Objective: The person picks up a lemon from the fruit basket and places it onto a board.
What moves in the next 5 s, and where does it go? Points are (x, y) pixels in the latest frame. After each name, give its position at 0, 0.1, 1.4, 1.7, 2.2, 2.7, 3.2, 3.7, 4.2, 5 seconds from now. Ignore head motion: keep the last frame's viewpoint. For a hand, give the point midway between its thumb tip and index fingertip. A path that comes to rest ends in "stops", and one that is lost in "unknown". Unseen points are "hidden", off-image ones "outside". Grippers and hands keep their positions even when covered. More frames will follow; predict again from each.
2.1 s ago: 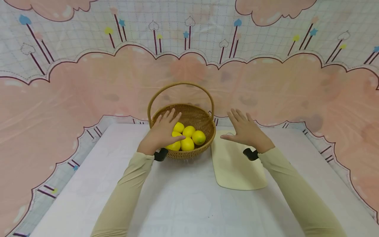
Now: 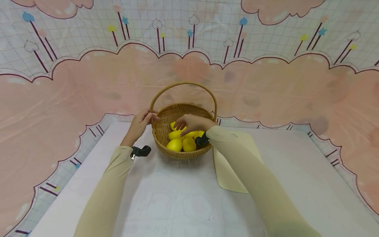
right hand: (173, 132) (172, 133) (172, 141) (173, 141) (174, 141) (173, 141) (172, 142) stops

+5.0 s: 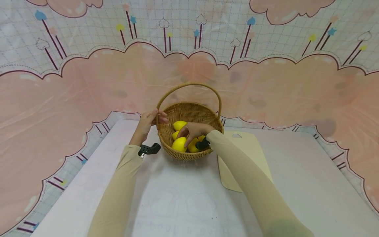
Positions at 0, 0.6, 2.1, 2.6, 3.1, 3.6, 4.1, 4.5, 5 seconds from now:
yellow lemon: (180, 145) (180, 140) (209, 127) (224, 125) (238, 126) (242, 131) (242, 135) (246, 136) (251, 140)
right hand: (177, 143) (177, 137) (207, 125) (222, 123) (237, 124) (241, 129) (240, 133) (245, 135) (250, 138)

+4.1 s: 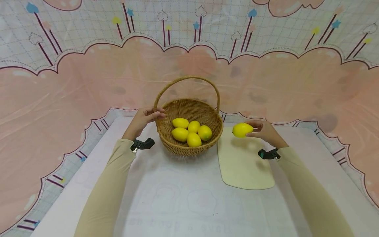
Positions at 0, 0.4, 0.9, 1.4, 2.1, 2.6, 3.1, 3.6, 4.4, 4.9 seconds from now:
yellow lemon: (242, 130) (247, 131) (252, 135) stops
right hand: (241, 129) (245, 130) (250, 133) (251, 135) (251, 135) (251, 136) (249, 136) (249, 136) (254, 122) (232, 110)

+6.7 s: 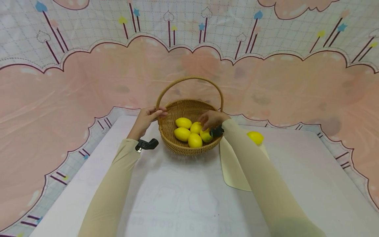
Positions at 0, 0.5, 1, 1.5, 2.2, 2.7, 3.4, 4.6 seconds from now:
yellow lemon: (206, 135) (201, 139) (198, 139) (197, 141) (197, 141) (196, 140) stops
right hand: (196, 126) (195, 129) (193, 133) (192, 136) (193, 136) (193, 138) (193, 137) (190, 137)

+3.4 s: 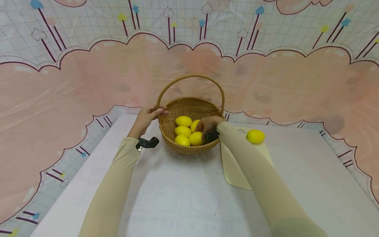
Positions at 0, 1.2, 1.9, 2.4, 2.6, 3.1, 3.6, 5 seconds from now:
yellow lemon: (197, 138) (195, 138) (196, 138) (198, 135) (199, 133) (201, 128) (202, 124) (233, 128)
right hand: (193, 136) (191, 135) (191, 136) (193, 132) (194, 130) (197, 126) (200, 122) (232, 127)

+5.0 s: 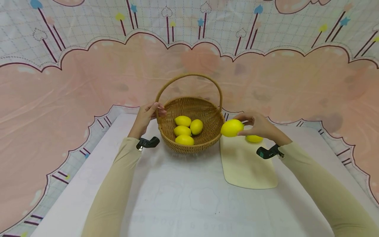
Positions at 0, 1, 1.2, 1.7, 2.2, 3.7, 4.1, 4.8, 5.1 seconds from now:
yellow lemon: (232, 128) (257, 139) (259, 143) (261, 147) stops
right hand: (231, 127) (256, 138) (258, 142) (261, 146) stops

